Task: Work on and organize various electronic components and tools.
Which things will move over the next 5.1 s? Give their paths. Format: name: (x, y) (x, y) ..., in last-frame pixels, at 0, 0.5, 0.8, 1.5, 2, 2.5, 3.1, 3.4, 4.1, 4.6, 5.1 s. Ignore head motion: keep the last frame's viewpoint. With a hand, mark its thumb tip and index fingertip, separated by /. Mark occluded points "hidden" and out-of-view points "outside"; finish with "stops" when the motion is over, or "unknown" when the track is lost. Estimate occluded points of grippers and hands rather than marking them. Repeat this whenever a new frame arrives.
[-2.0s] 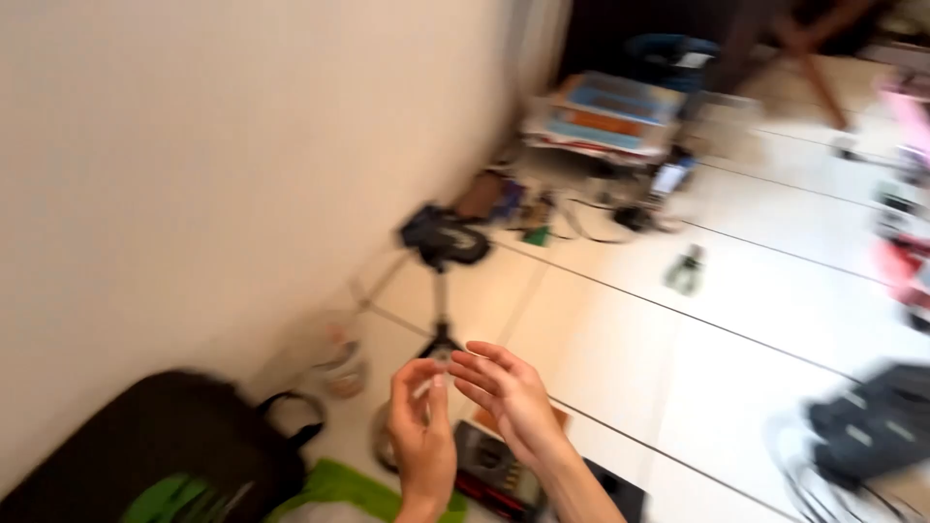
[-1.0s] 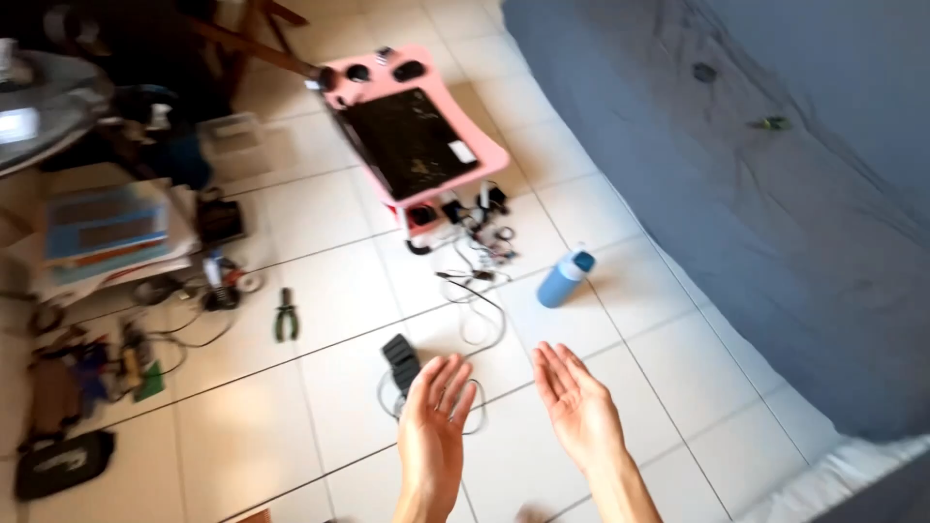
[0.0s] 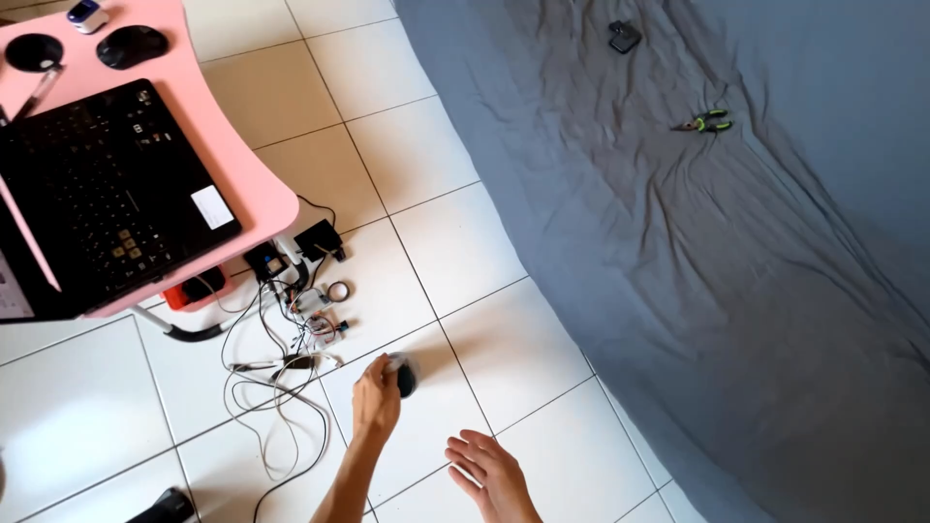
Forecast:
blue water bottle: (398, 376) (472, 195) hidden hidden hidden hidden hidden hidden outside outside outside
left hand: (386, 365)/(384, 357) (395, 32)/(423, 75) unknown
right hand: (474, 441)/(464, 437) (446, 279)/(481, 151) unknown

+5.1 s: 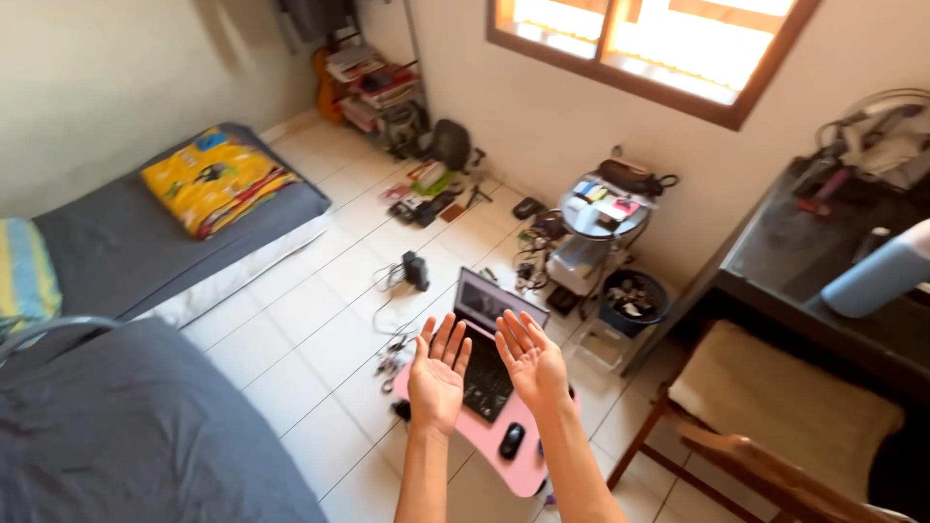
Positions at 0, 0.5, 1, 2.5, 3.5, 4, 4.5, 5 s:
black and white pen: hidden hidden hidden (526, 377) (681, 363) outside outside outside
left hand: (414, 337)/(434, 318) (364, 315)/(386, 303) (369, 270)/(390, 269) (483, 364)/(492, 370) (643, 392)/(655, 381) outside outside outside
right hand: (534, 326)/(524, 312) (500, 317)/(495, 304) (492, 308)/(493, 300) (527, 399)/(534, 396) (659, 381)/(656, 378) outside outside outside

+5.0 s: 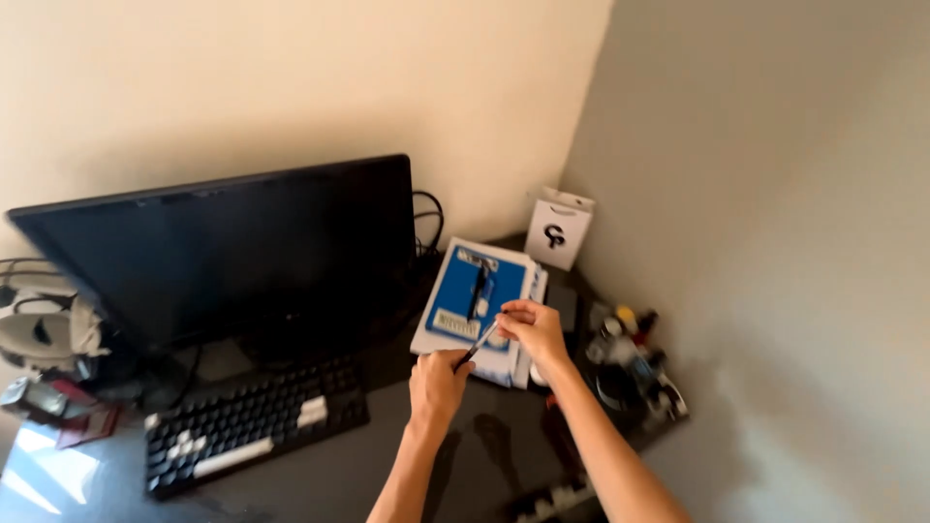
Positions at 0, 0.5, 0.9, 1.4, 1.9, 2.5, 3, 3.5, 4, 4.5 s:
black and white pen: (481, 341) (477, 288) (475, 293) stops
left hand: (471, 363)/(468, 353) (468, 305)/(460, 298) (468, 307)/(460, 299) (398, 354)/(404, 344) outside outside outside outside outside outside
right hand: (500, 317)/(501, 311) (506, 293)/(505, 286) (492, 312)/(491, 306) (497, 326)/(489, 324) outside outside outside outside outside outside

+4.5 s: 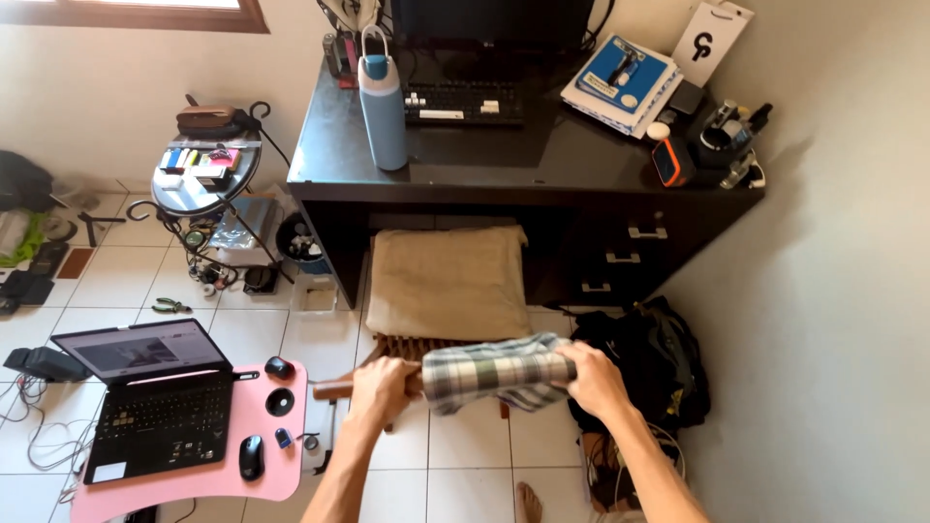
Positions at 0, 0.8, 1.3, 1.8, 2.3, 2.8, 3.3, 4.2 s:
plaid cloth: (497, 372) outside (495, 327) stops
wooden folding chair: (429, 363) (482, 513) (473, 442) stops
beige seat cushion: (448, 283) (448, 283) (475, 384) (473, 378) (444, 331) outside outside outside
left hand: (417, 394)/(416, 377) outside (418, 440)/(410, 440) (404, 429)/(398, 444) (336, 370)/(319, 366) outside outside outside
right hand: (562, 381)/(558, 349) outside/(626, 516) (546, 442)/(560, 417) (547, 437)/(556, 430) (529, 292)/(529, 278) (361, 400)/(368, 392) (328, 495)/(335, 487) (336, 493)/(345, 487)

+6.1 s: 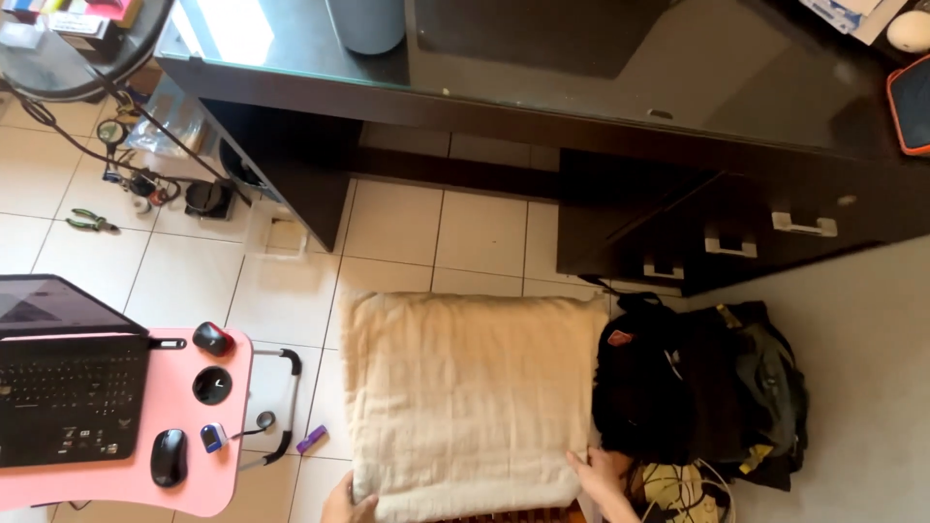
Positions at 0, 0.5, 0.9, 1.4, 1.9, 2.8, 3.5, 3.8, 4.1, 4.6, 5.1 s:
plaid cloth: hidden hidden hidden (547, 445) (547, 445) (487, 403) (484, 351) (484, 330) (484, 314) (503, 300) (503, 300)
wooden folding chair: (494, 517) (480, 512) (468, 508) (374, 376) (343, 378) (391, 344) (391, 276) (395, 268) (396, 252) (396, 236) (396, 236)
beige seat cushion: (472, 404) (431, 211) stops

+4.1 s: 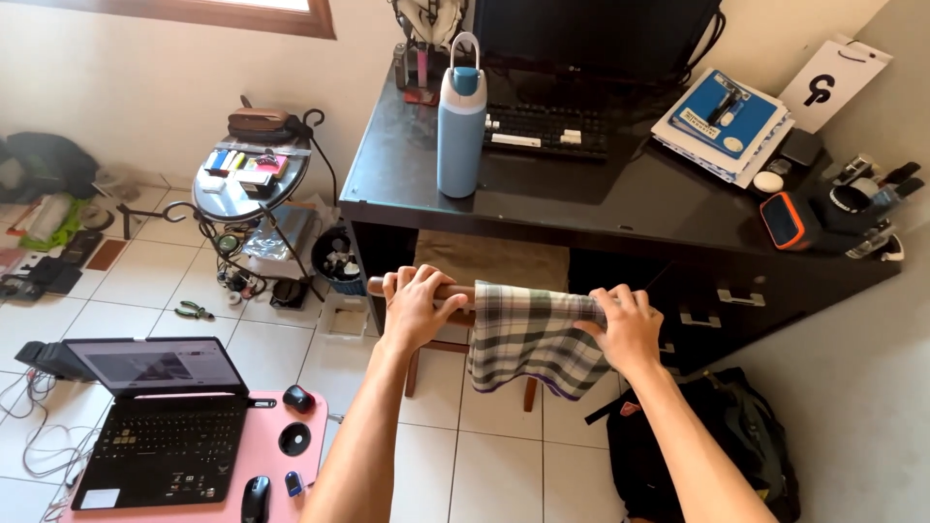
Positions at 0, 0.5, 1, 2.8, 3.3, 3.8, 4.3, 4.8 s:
plaid cloth: (535, 337) (550, 320) stops
black mouse with red trim: (298, 398) (298, 398) (298, 398) (302, 391) (221, 425) (377, 505) (730, 370) (772, 243)
left hand: (464, 298)/(450, 284) (412, 351)/(410, 331) outside (255, 503)/(260, 500) (195, 424)/(228, 414) (328, 410)/(381, 399) (606, 308)/(629, 300) (672, 228)/(677, 232)
right hand: (576, 323)/(593, 297) (550, 353)/(580, 294) outside (305, 405)/(315, 380) (246, 435)/(219, 416) outside/(393, 477) (720, 387)/(711, 369) (748, 248)/(771, 249)

